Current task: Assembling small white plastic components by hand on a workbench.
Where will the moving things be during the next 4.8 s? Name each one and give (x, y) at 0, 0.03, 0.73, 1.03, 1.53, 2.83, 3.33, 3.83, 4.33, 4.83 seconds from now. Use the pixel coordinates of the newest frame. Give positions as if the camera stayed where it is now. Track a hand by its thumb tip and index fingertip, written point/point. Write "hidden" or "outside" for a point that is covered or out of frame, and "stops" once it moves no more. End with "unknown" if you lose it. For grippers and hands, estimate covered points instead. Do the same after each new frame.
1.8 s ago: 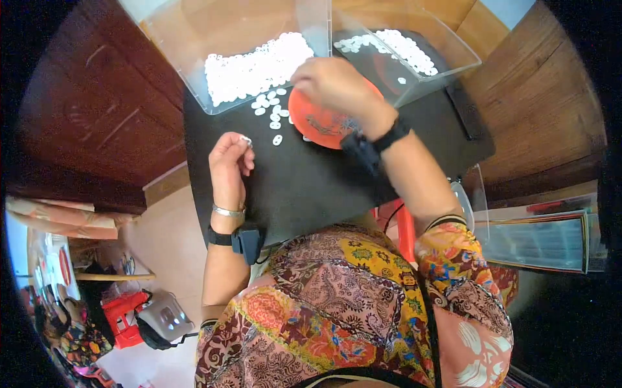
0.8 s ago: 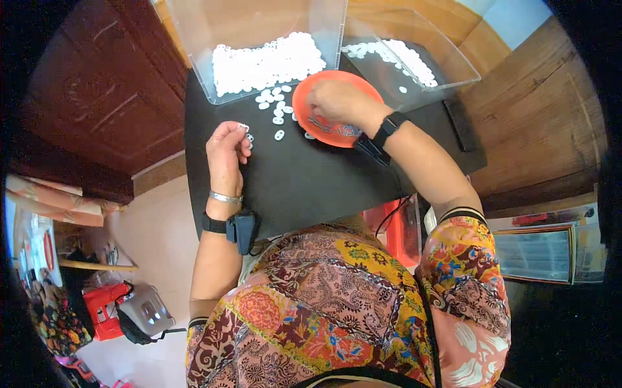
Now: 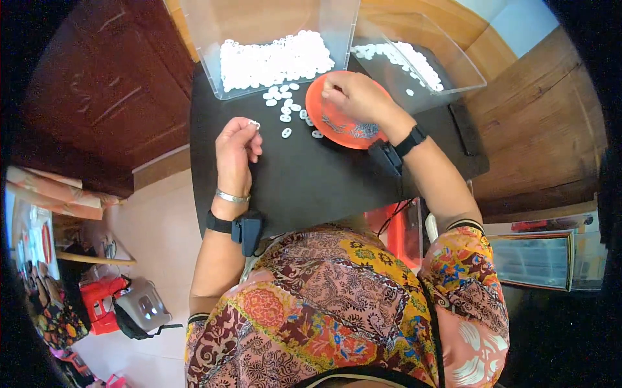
white oval plastic clip half: (255, 123) (256, 124) (261, 125) (266, 127) (269, 129) (271, 132) (263, 128) (262, 125) (209, 119) (206, 118)
small metal pin: hidden hidden (266, 124) (271, 121) (274, 126) (275, 130) (266, 124) (264, 120) (206, 114) (202, 114)
left hand: (253, 124)/(256, 127) (254, 125)/(257, 128) (261, 126)/(264, 132) (266, 128)/(268, 134) (268, 131)/(271, 137) (271, 134)/(272, 142) (262, 128)/(267, 135) (260, 126)/(263, 131) (205, 120)/(211, 121) (203, 120)/(207, 122)
right hand: (328, 91)/(336, 94) (325, 93)/(331, 95) (272, 123)/(272, 120) (282, 118)/(281, 115) (281, 123)/(280, 120) (282, 125)/(284, 125) (282, 118)/(278, 112) (271, 127)/(275, 125) (273, 121)/(271, 117) (258, 125)/(251, 119)

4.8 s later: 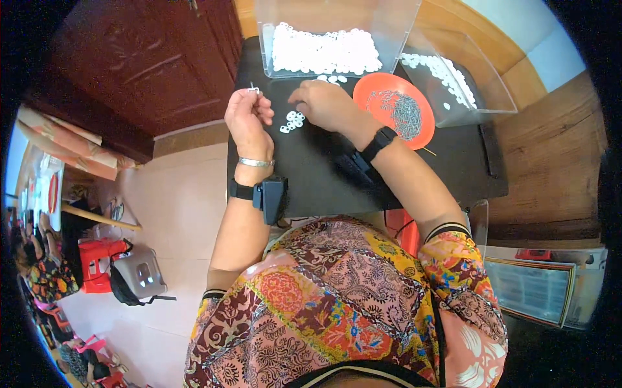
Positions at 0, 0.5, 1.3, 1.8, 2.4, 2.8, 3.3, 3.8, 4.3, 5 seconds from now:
white oval plastic clip half: (255, 90) (262, 91) (287, 98) (290, 99) (291, 100) (288, 101) (303, 108) stops
white oval plastic clip half: hidden (298, 102) (307, 101) (308, 100) (306, 106) (309, 101) (314, 96) (311, 97) (310, 99) (309, 102)
small metal pin: (252, 85) (260, 85) (286, 92) (289, 93) (291, 94) (287, 95) (303, 103) (306, 104) (307, 105) hidden
left hand: (251, 92)/(255, 94) (258, 91)/(264, 95) (283, 98)/(288, 103) (284, 98)/(289, 103) (286, 99)/(294, 104) (282, 100)/(288, 105) (298, 107)/(302, 113) (301, 109)/(306, 115) stops
right hand: (302, 108)/(295, 101) (302, 105)/(297, 99) (315, 100)/(307, 95) (316, 102)/(308, 94) (310, 108)/(302, 102) (316, 101)/(307, 95) (324, 95)/(314, 93) (319, 97)/(312, 93) (318, 98)/(311, 95) (317, 102)/(311, 97)

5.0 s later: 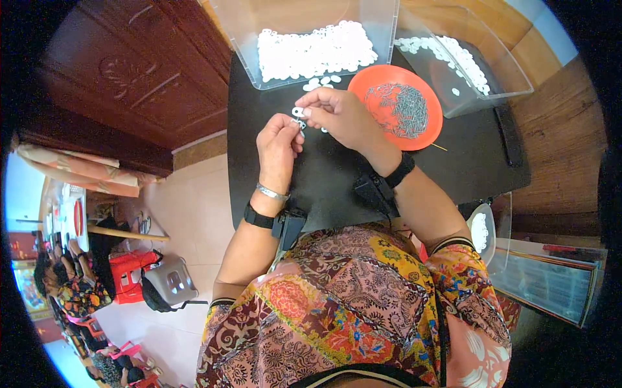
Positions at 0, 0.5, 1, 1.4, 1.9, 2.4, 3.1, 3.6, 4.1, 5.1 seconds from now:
white oval plastic clip half: (298, 113) (295, 115) (298, 119) (299, 120) (300, 124) (299, 126) (300, 125) (300, 127) (293, 120) (293, 125)
left hand: (294, 122)/(298, 131) (292, 121)/(297, 130) (288, 118)/(299, 126) (286, 117)/(299, 126) (285, 117)/(298, 125) (283, 117)/(295, 124) (286, 120)/(299, 128) (286, 123)/(298, 132) (279, 120)/(292, 125) (277, 123)/(292, 130)
right hand: (306, 111)/(300, 107) (301, 121)/(297, 110) (299, 131)/(296, 114) (299, 130)/(295, 113) (300, 132)/(292, 115) (297, 134)/(292, 115) (296, 133)/(293, 122) (297, 135)/(294, 124) (295, 136)/(290, 115) (296, 134)/(290, 119)

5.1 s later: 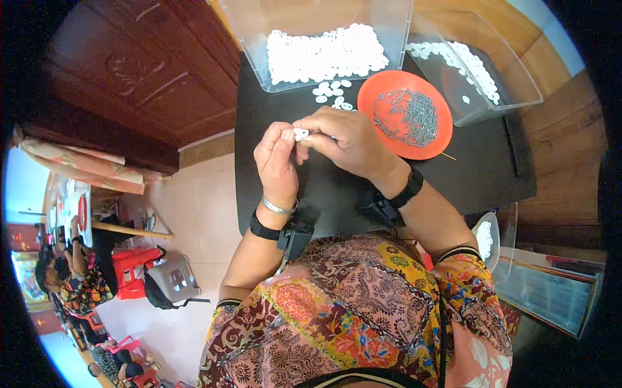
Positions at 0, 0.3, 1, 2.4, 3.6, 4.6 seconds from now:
white oval plastic clip half: (300, 135) (298, 137) (303, 138) (299, 132) (286, 124) (305, 129)
white oval plastic clip half: (302, 132) (300, 133) (305, 135) (300, 129) (287, 121) (307, 126)
left hand: (287, 130)/(301, 136) (283, 129)/(298, 136) (289, 134)/(303, 140) (294, 125)/(303, 133) (276, 119)/(288, 130) (295, 128)/(301, 137)
right hand: (306, 140)/(299, 126) (304, 145)/(297, 126) (305, 144)/(303, 131) (310, 124)/(311, 129) (305, 135)/(305, 137) (311, 136)/(317, 142)

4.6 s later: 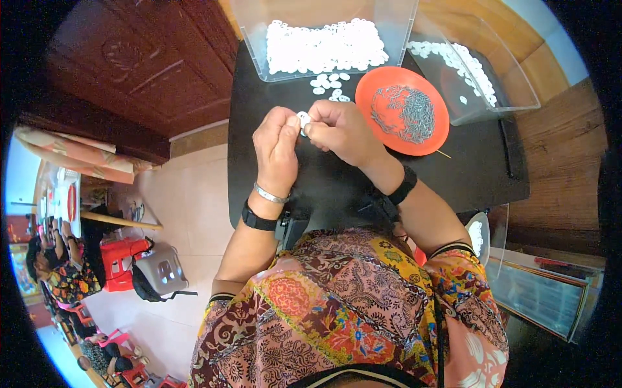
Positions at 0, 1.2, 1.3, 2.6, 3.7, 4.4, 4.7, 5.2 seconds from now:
left hand: (292, 118)/(297, 127) (287, 114)/(297, 126) (286, 115)/(297, 126) (283, 118)/(296, 129) stops
right hand: (308, 127)/(313, 133) (304, 133)/(296, 112) (304, 132)/(297, 112) (303, 136)/(297, 119) stops

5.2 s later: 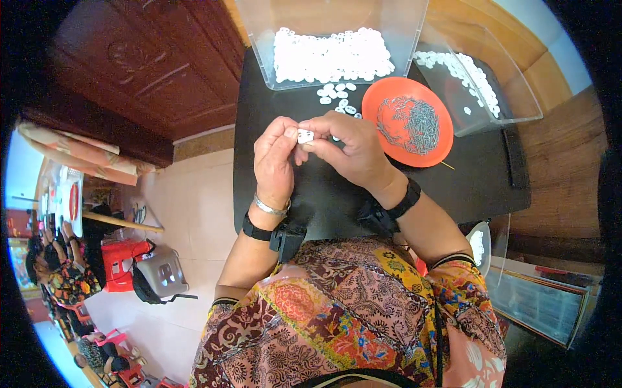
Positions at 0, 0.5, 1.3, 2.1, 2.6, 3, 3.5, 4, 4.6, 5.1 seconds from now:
white oval plastic clip half: (305, 138) (306, 135) (306, 135) (306, 132) (305, 131) (307, 121) (307, 119) (310, 126) (314, 131) (305, 123)
white oval plastic clip half: (306, 134) (306, 130) (307, 131) (307, 127) (306, 129) (308, 118) (308, 117) (311, 125) (315, 130) (306, 122)
left hand: (289, 127)/(302, 134) (290, 126)/(302, 134) (290, 126)/(303, 134) (292, 125)/(303, 131) (296, 125)/(306, 133) (301, 124)/(308, 133) (303, 125)/(308, 132) (303, 126)/(306, 137) (314, 133)/(321, 140) (304, 125)/(314, 140)
right hand: (310, 142)/(306, 128) (309, 144)/(305, 127) (309, 144)/(305, 126) (311, 141)/(305, 120) (312, 135)/(305, 126) (319, 118)/(310, 120) (314, 122)/(308, 120) (313, 132)/(315, 133) (321, 130)/(312, 127) (315, 132)/(314, 134)

